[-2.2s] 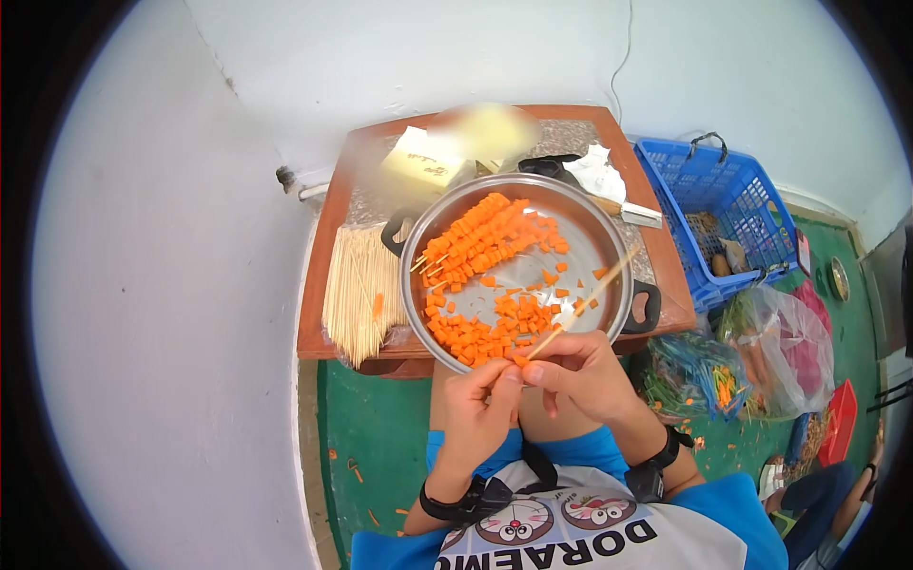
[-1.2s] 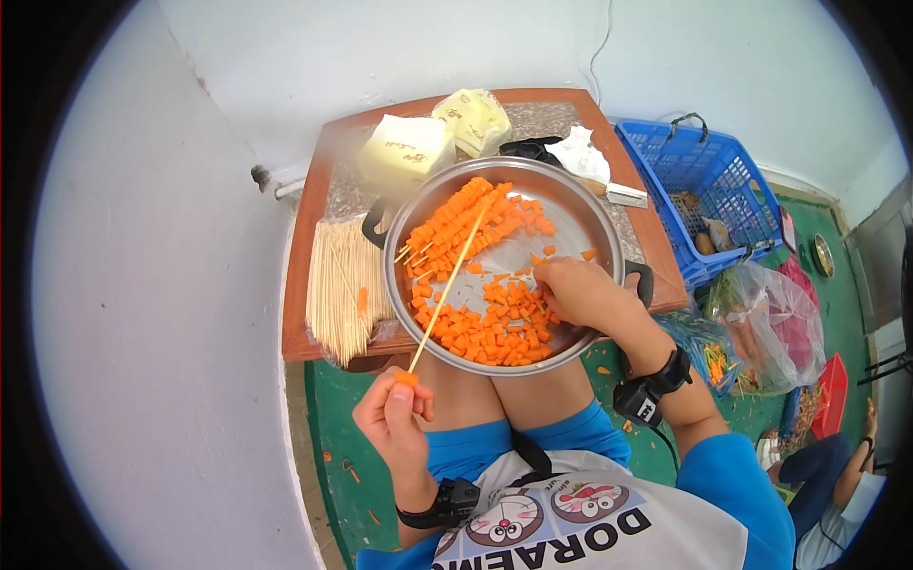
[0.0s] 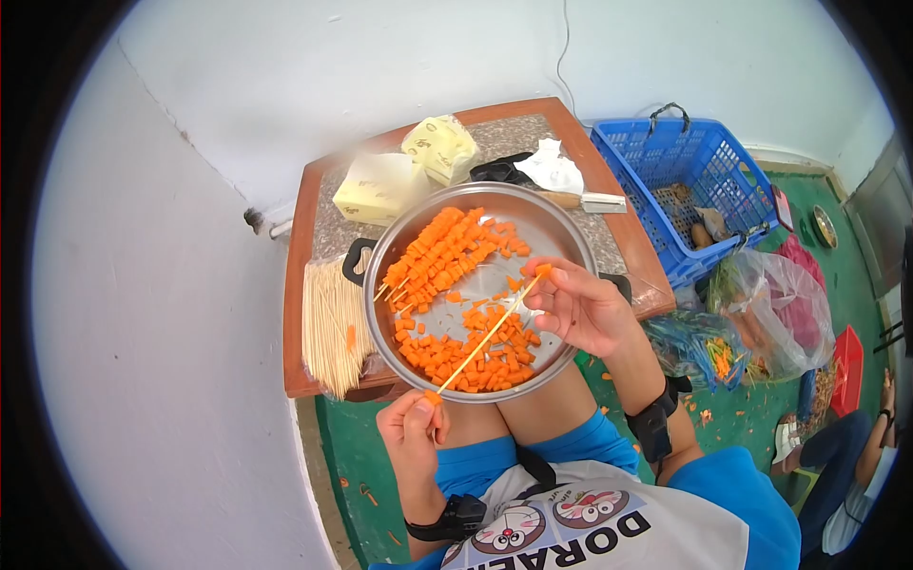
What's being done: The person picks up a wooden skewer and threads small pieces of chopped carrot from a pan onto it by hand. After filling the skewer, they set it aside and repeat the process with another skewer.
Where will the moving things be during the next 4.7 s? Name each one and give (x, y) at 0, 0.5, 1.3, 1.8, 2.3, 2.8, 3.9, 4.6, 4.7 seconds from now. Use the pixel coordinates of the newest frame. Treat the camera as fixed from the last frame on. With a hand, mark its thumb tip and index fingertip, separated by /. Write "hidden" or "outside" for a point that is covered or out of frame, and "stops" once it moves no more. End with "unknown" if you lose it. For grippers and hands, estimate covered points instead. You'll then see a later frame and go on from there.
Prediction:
wooden skewer: (482, 345) (485, 347) (483, 351) (495, 360) (494, 360) (497, 361) (524, 327) (507, 319) (494, 315)
orange carrot piece: (432, 398) (436, 400) (430, 401) (449, 417) (446, 410) (442, 406) (484, 377) (464, 376) (460, 378)
orange carrot piece: (544, 271) (548, 274) (550, 284) (557, 280) (565, 286) (569, 296) (488, 373) (471, 370) (463, 371)
left hand: (424, 399)/(430, 427) (429, 400)/(432, 429) (423, 404)/(437, 424) (448, 418)/(453, 425) (443, 410)/(449, 416) (429, 408)/(452, 433) (481, 384)/(494, 389) (465, 371)/(471, 354) (465, 377)/(469, 352)
right hand: (561, 271)/(528, 264) (562, 274)/(530, 269) (552, 293)/(533, 271) (573, 280)/(546, 276) (577, 292)/(559, 287) (576, 307)/(559, 296) (508, 368)/(494, 352) (490, 339)/(484, 337) (475, 344)/(470, 342)

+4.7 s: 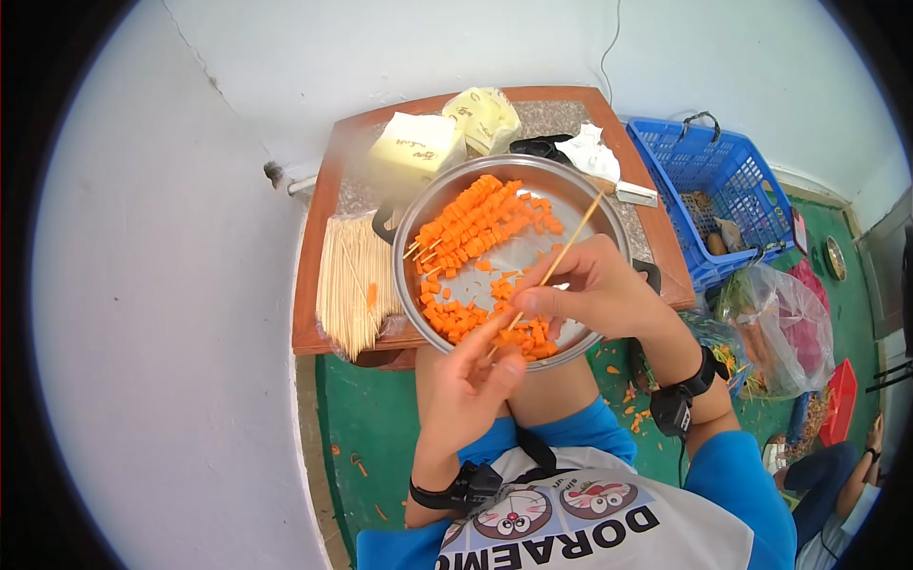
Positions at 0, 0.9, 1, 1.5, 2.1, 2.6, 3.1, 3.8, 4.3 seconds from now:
wooden skewer: (545, 279) (488, 318) (501, 323) (515, 323) (512, 324) (520, 331) (528, 332) (535, 336) (541, 331)
orange carrot piece: hidden hidden (580, 258) (588, 265) (584, 265) (589, 276) (591, 272) (613, 281) (612, 280)
left hand: (507, 340)/(510, 316) (448, 348)/(459, 356) (457, 349)/(465, 359) (476, 351)/(478, 349) (474, 354)/(473, 351) (482, 358)/(482, 357) (494, 359)/(486, 355) (503, 356)/(509, 359) (503, 356)/(501, 347)
right hand: (527, 304)/(519, 304) (570, 268)/(556, 265) (592, 255)/(575, 249) (605, 259)/(576, 259) (603, 260)/(574, 259) (599, 280)/(585, 267) (597, 282)/(586, 274) (621, 283)/(610, 274) (614, 291)/(606, 277)

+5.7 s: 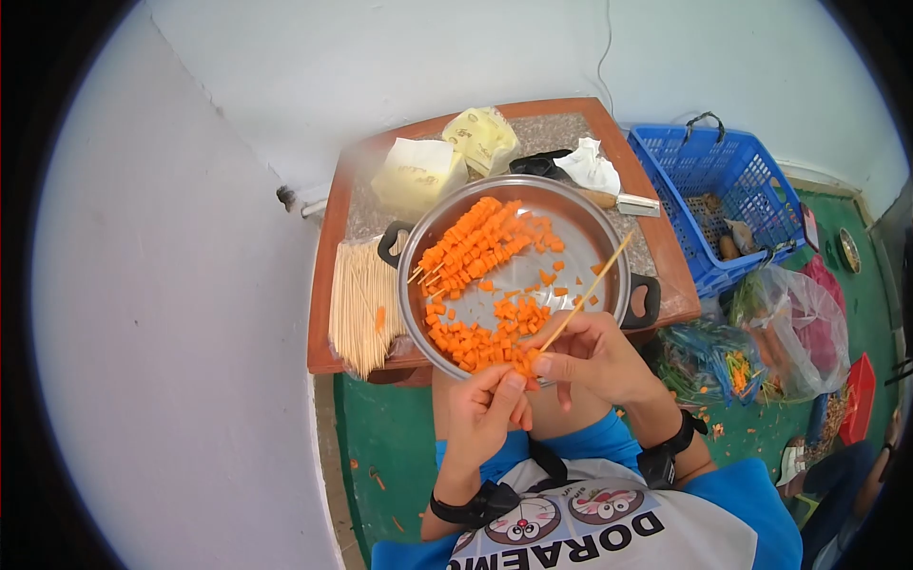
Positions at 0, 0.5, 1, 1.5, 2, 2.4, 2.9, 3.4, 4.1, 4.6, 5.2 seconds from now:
wooden skewer: (569, 318) (565, 326) (481, 320) (472, 319) (470, 329) (463, 338) (494, 348) (502, 352) (510, 354) (511, 358) (514, 361)
orange carrot piece: (521, 368) (513, 371) hidden hidden hidden hidden (442, 397) (448, 396) (454, 397) stops
orange carrot piece: (526, 362) (519, 366) hidden hidden hidden hidden hidden hidden (459, 393) stops
left hand: (518, 373)/(534, 385) (494, 360)/(515, 358) (450, 363)/(468, 354) (440, 363)/(456, 366) (439, 369)/(450, 374) (430, 376)/(443, 382) (464, 376)/(466, 378) (472, 378)/(471, 376) (482, 378)/(477, 375) stops
right hand: (541, 363)/(524, 344) (562, 328)/(544, 326) (565, 319)/(566, 313) (565, 301)/(571, 299) (565, 249)/(560, 240) (576, 265)/(569, 253) (580, 295)/(563, 295) (586, 297)/(555, 291) (590, 298)/(567, 290) (593, 303)/(572, 292) (597, 311)/(580, 297)

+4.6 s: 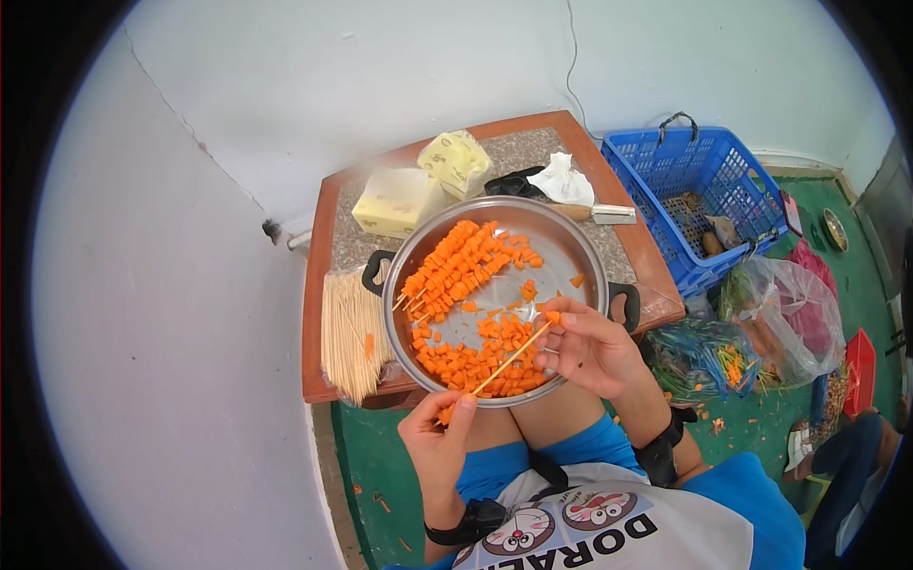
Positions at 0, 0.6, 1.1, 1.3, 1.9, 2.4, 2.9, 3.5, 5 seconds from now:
wooden skewer: (495, 375) (498, 378) (501, 380) (500, 380) (503, 390) (515, 390) (509, 390) (463, 370) (488, 370)
orange carrot piece: (444, 419) (444, 421) (447, 421) (446, 422) hidden hidden (451, 437) (431, 416) (444, 416)
orange carrot piece: (448, 415) (448, 417) (451, 416) (451, 418) hidden hidden (456, 431) (434, 411) (447, 410)
orange carrot piece: (552, 318) (555, 326) (558, 328) (558, 330) (566, 348) (572, 347) (575, 337) hidden hidden
left hand: (468, 399)/(464, 396) (469, 403)/(465, 400) (472, 405)/(467, 402) (473, 405)/(468, 402) (472, 407)/(473, 406) (487, 408)/(496, 411) (480, 410)/(471, 407) (449, 392)/(450, 393) (462, 392)/(462, 395)
right hand: (568, 316)/(546, 307) (572, 323)/(554, 312) (575, 324)/(553, 316) (572, 328)/(550, 320) (583, 346)/(559, 330) (575, 361)/(561, 340) (585, 333)/(564, 329) (568, 305)/(555, 289) (562, 298)/(534, 291)

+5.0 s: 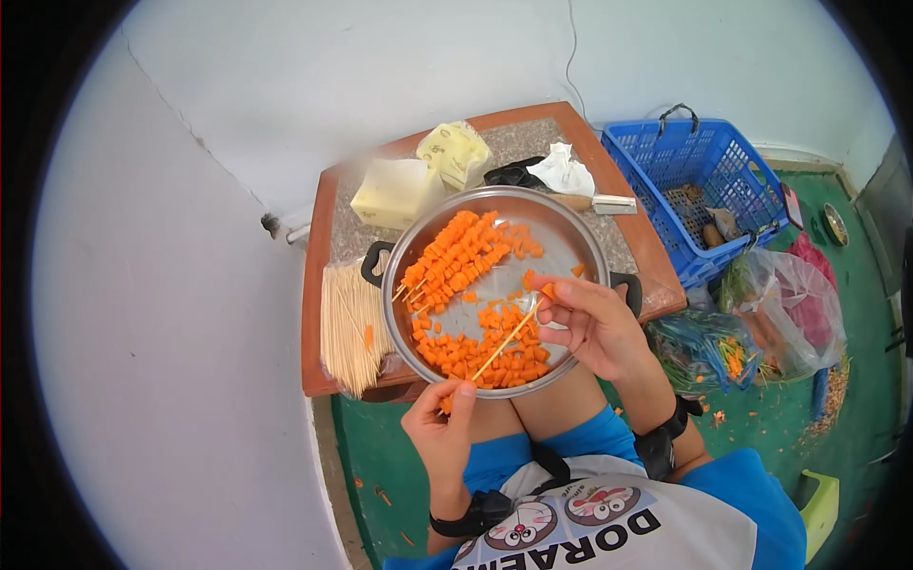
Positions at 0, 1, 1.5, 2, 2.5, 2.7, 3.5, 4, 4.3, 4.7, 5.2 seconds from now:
wooden skewer: (489, 361) (500, 365) (503, 370) (501, 374) (506, 377) (505, 381) (510, 394) (512, 388) (515, 387) (515, 378) (532, 352)
orange carrot piece: (445, 408) (451, 411) (450, 419) (451, 421) (456, 420) (456, 420) (456, 419) (457, 419) (460, 426) (470, 415) (483, 401)
orange carrot piece: (448, 402) (455, 407) (454, 413) (454, 415) (459, 415) (459, 415) (460, 415) (461, 414) (465, 421) (475, 410) (487, 397)
orange carrot piece: (549, 291) (559, 305) (562, 305) (559, 312) (559, 322) (561, 332) (564, 359) (575, 357) (574, 344) (564, 345) (496, 389)
left hand: (463, 383)/(462, 386) (475, 391)/(469, 389) (475, 398)/(470, 395) (470, 397)/(471, 399) (474, 398)/(479, 402) (474, 400)/(481, 405) (480, 408)/(486, 416) (477, 402)/(475, 404) (486, 403)/(478, 399) (483, 400)/(494, 406) (466, 380)/(475, 363)
right hand: (564, 286)/(535, 280) (575, 303)/(549, 293) (577, 307)/(559, 294) (574, 308)/(543, 297) (570, 330)/(548, 308) (566, 345)/(553, 314) (569, 372)/(552, 350) (578, 366)/(565, 344) (577, 363)/(564, 340) (568, 351)/(552, 331) (527, 368)/(514, 353)

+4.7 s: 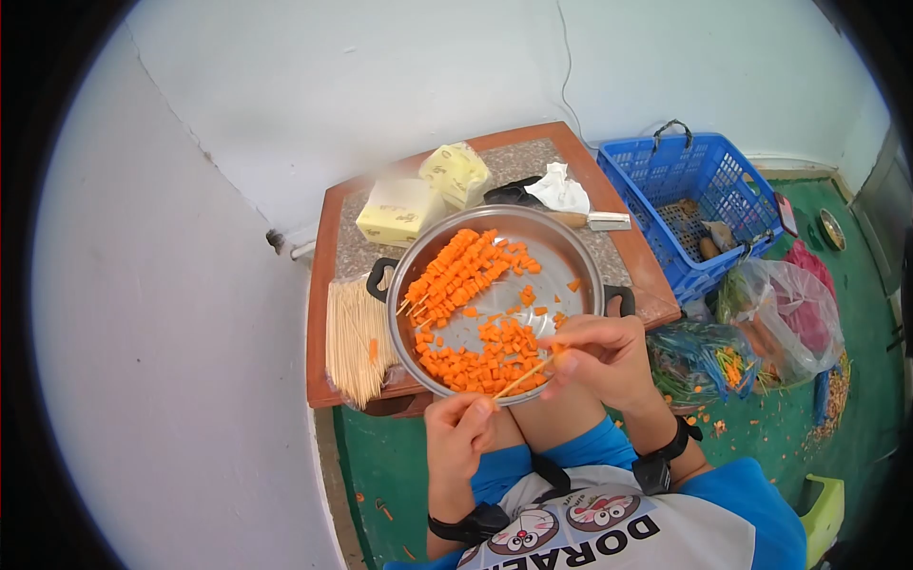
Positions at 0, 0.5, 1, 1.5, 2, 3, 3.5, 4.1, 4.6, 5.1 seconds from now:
wooden skewer: (514, 385) (530, 358) (525, 356) (451, 349) (427, 349) (467, 364) (486, 371) (503, 371) (500, 371) (500, 379)
orange carrot piece: (471, 419) (484, 406) (460, 405) (439, 405) hidden hidden (450, 416) (460, 416) (458, 419) (460, 429)
orange carrot piece: (476, 415) (487, 401) (463, 401) (441, 401) hidden hidden (452, 411) (463, 412) (461, 414) (463, 423)
orange carrot piece: hidden (491, 397) (466, 397) (444, 397) hidden hidden hidden hidden hidden (466, 418)
orange carrot piece: (558, 349) (495, 394) (494, 397) (445, 393) (429, 402) hidden hidden hidden hidden (469, 414)
orange carrot piece: hidden hidden hidden hidden hidden hidden (545, 279) (545, 309) (548, 306) (546, 314)
left hand: (483, 405)/(494, 411) (467, 385)/(476, 370) (478, 387)/(493, 380) (429, 386)/(449, 387) (414, 392)/(429, 394) unknown
right hand: (562, 354)/(547, 336) (525, 373)/(512, 360) (521, 379)/(508, 359) (550, 274)/(548, 263) (537, 291)/(526, 282) (541, 285)/(542, 281) (548, 286)/(551, 279) (549, 319)/(542, 300) (554, 320)/(552, 291) (558, 321)/(551, 301)

